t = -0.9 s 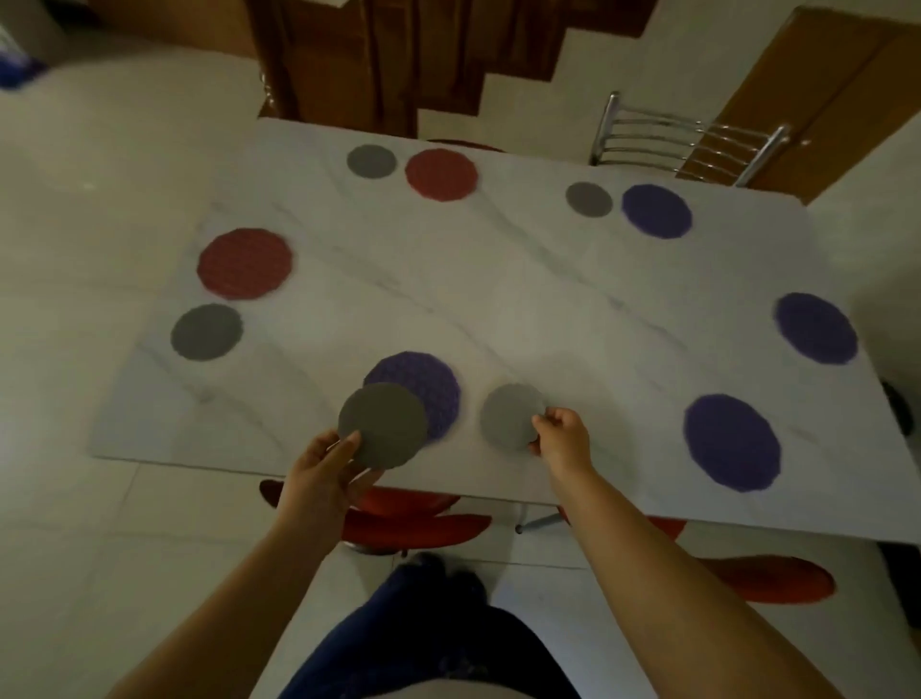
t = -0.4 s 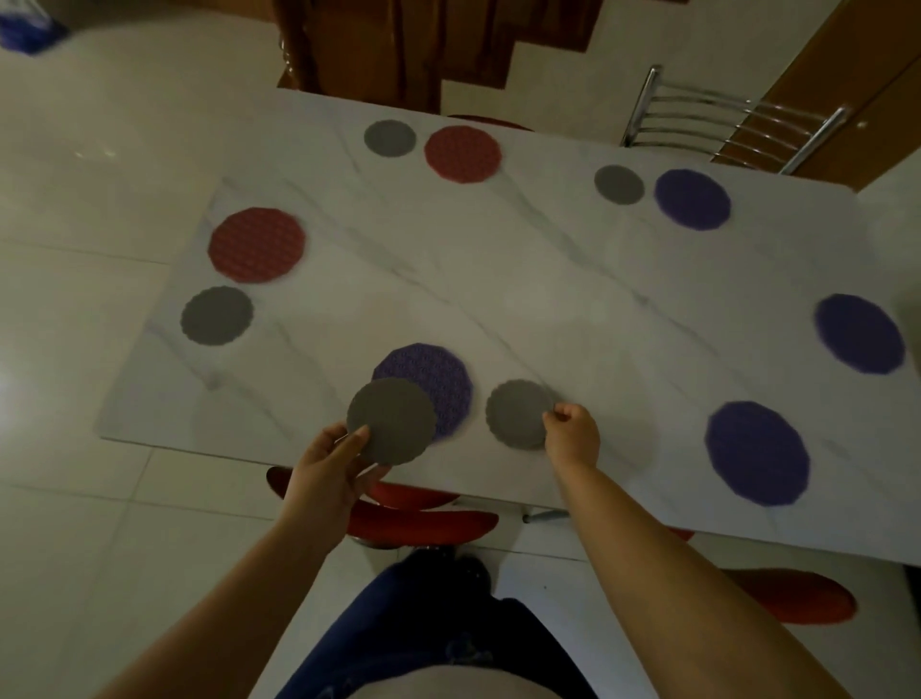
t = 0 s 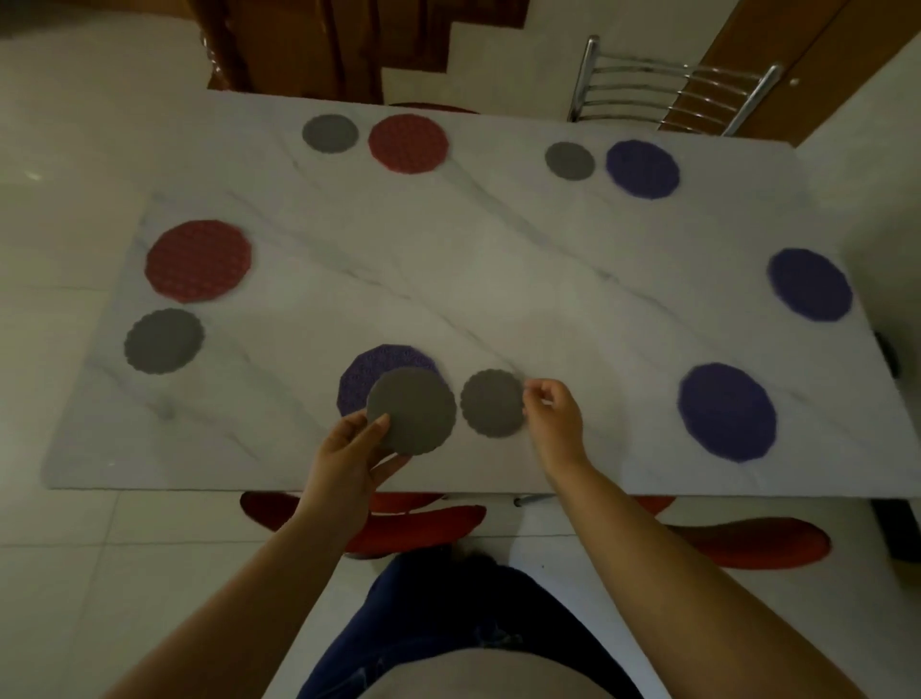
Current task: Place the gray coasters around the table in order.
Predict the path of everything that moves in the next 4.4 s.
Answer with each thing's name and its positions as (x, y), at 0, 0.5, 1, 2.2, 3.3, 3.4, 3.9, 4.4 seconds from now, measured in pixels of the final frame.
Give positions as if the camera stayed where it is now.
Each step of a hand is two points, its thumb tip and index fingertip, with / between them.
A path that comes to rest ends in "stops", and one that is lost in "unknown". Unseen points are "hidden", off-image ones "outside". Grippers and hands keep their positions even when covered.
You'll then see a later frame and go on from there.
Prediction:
gray scalloped coaster: (412, 411) (603, 397) (788, 427) (755, 412) (900, 286) (889, 267) (806, 216) (793, 223)
left hand: (383, 420)/(384, 416) (577, 401)/(577, 399) (759, 430)/(758, 432) (726, 413)/(735, 416) (828, 313)/(843, 313) (821, 304)/(836, 305) (775, 287)/(788, 288) (776, 290)/(789, 289)
right hand: (529, 389)/(524, 387) (642, 383)/(630, 363) (814, 412)/(817, 404) (865, 425)/(865, 425) outside/(918, 275) (916, 259)/(903, 257) (829, 211)/(822, 212) (827, 218)/(821, 214)

